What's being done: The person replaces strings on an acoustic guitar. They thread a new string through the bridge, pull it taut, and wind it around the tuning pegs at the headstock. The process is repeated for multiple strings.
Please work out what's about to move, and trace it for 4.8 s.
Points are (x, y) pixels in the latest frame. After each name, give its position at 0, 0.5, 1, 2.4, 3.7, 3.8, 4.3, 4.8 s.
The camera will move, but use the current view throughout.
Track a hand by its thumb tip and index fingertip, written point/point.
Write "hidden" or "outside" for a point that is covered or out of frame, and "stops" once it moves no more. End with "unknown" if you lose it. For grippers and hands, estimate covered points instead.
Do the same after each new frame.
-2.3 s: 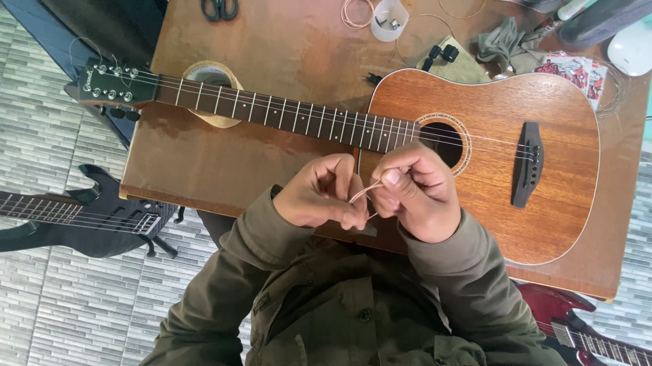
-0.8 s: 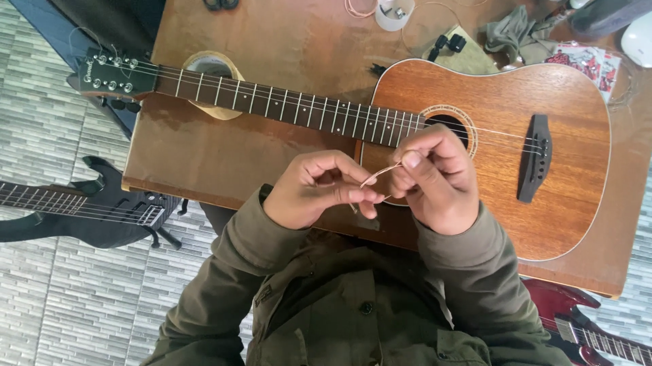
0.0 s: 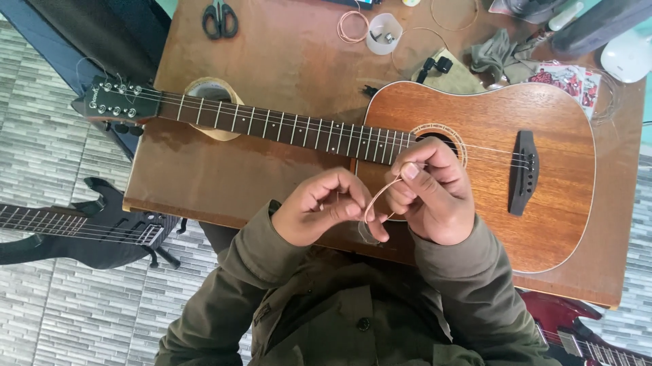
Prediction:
coiled bronze guitar string: (381, 193) (380, 196) (363, 188) (371, 163) (380, 189) (380, 183) (374, 171) (376, 162)
left hand: (365, 216)/(370, 205) (371, 223)/(366, 217) (348, 213)/(345, 213) (340, 181)/(331, 188) (369, 173)/(376, 173) (358, 165)/(365, 165) (350, 152)/(358, 152) (352, 159)/(360, 158)
right hand: (408, 169)/(399, 169) (412, 163)/(403, 162) (402, 169)/(395, 170) (409, 152)/(403, 149) (383, 203)/(379, 172) (391, 194)/(394, 156) (371, 203)/(399, 165) (405, 163)/(403, 156)

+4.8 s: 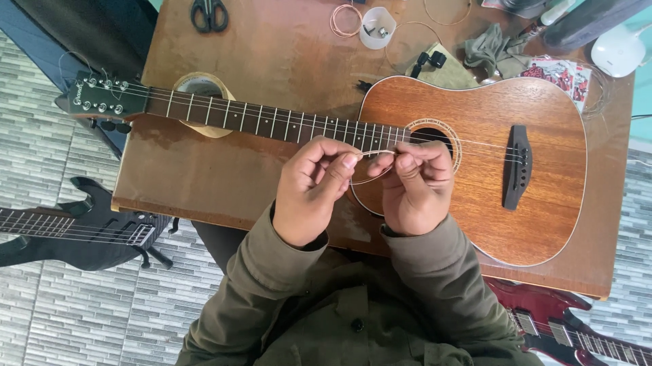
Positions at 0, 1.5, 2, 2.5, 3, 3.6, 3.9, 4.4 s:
coiled bronze guitar string: (375, 159) (363, 175) (321, 203) (353, 179) (346, 163) (332, 162) (326, 154) (314, 50)
left hand: (350, 155)/(358, 154) (357, 181)/(350, 172) (343, 192)/(344, 188) (344, 183)/(344, 177) (338, 178)/(333, 184) (312, 166)/(301, 163) (306, 155)/(299, 147) (283, 85)/(274, 61)
right hand: (404, 159)/(402, 152) (383, 181)/(390, 188) (340, 209)/(331, 220) (373, 184)/(381, 184) (381, 166)/(383, 160) (335, 169)/(334, 164) (337, 152)/(333, 144) (320, 48)/(319, 44)

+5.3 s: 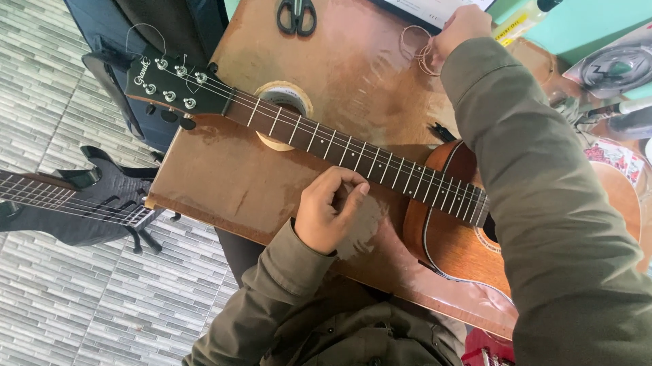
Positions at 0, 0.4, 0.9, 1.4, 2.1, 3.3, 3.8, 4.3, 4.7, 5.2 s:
black string winder and cutter: (442, 132) (442, 132) (442, 132) (442, 132) (450, 117) (394, 168) (287, 129) (227, 10) (206, 35) (194, 38)
left hand: (364, 185)/(362, 188) (338, 179)/(339, 181) (259, 166)/(255, 164) (300, 149)/(259, 136) (306, 138)/(239, 109) (371, 181)/(371, 163) (285, 156)/(266, 129) (125, 102)/(110, 85) (135, 99)/(110, 80) (130, 101)/(105, 80)
right hand: (436, 37)/(441, 39) (414, 62)/(413, 68) (468, 121)/(467, 121) (463, 132)/(467, 123) (441, 130)/(452, 119) (405, 188)/(401, 151) (311, 122)/(288, 108) (235, 16)/(223, 8) (210, 31)/(199, 32) (199, 33)/(188, 37)

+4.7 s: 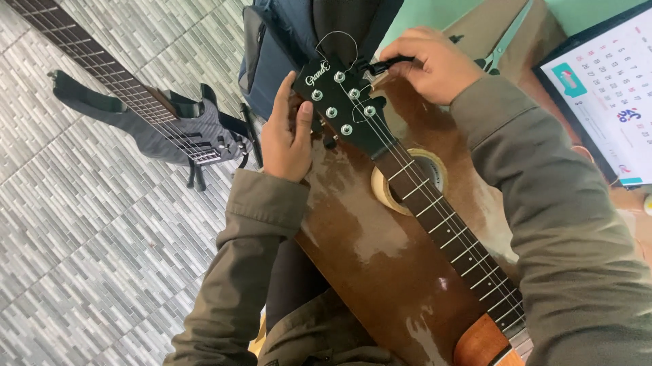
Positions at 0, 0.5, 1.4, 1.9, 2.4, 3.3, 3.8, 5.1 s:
black string winder and cutter: (389, 64) (378, 64) (376, 60) (376, 67) (364, 62) (365, 62) (358, 55) (354, 49)
right hand: (395, 62)/(384, 58) (385, 60)/(373, 60) (377, 52)/(372, 54) (375, 66)/(372, 64) (358, 56)/(367, 59) (369, 60)/(368, 60) (357, 40)/(363, 49) (351, 32)/(356, 43)

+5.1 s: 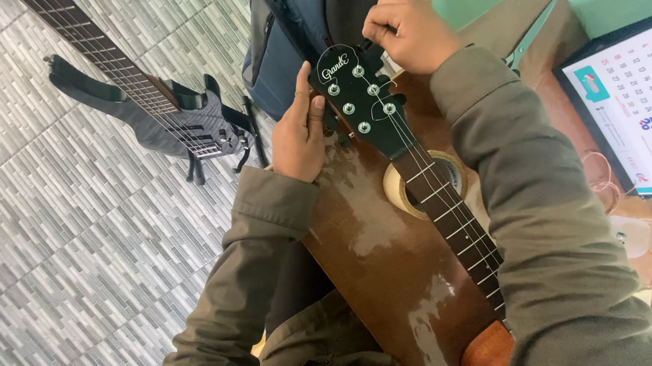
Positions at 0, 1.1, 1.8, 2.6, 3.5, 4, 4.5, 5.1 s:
black string winder and cutter: (371, 46) (482, 73) (492, 172) (520, 140) stops
thin long guitar string: (458, 222) (458, 222) (450, 207) (361, 62) (364, 63) (363, 61) (431, 195) (431, 201)
left hand: (317, 101)/(302, 66) (313, 94)/(307, 65) (317, 29)/(325, 36) (347, 29)/(348, 38) (353, 51)/(353, 54) (354, 45)/(352, 56) (349, 52)/(352, 58) (352, 45)/(352, 54)
right hand: (367, 29)/(371, 40) (488, 50)/(495, 66) (466, 155)/(479, 149) (372, 77)/(376, 81) (376, 71)/(384, 76) (384, 83)/(396, 86) (406, 91)/(410, 92) (380, 80)/(398, 91)

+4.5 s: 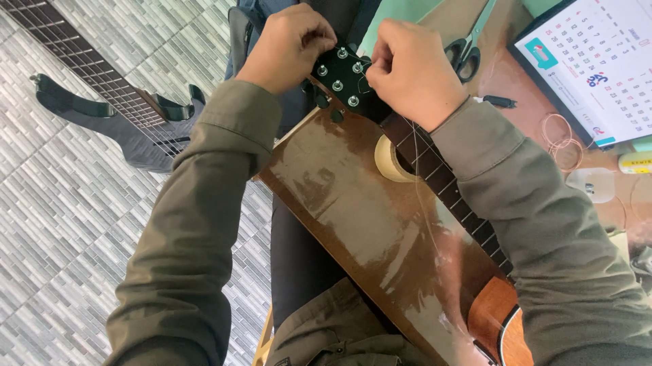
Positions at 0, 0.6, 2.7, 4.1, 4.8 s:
thin long guitar string: (416, 163) (417, 169) (509, 245) (463, 350) (492, 340)
left hand: (327, 36)/(330, 42) (329, 29)/(331, 37) (602, 311)/(599, 325) outside outside
right hand: (382, 66)/(385, 65) (358, 60)/(374, 69) outside outside outside

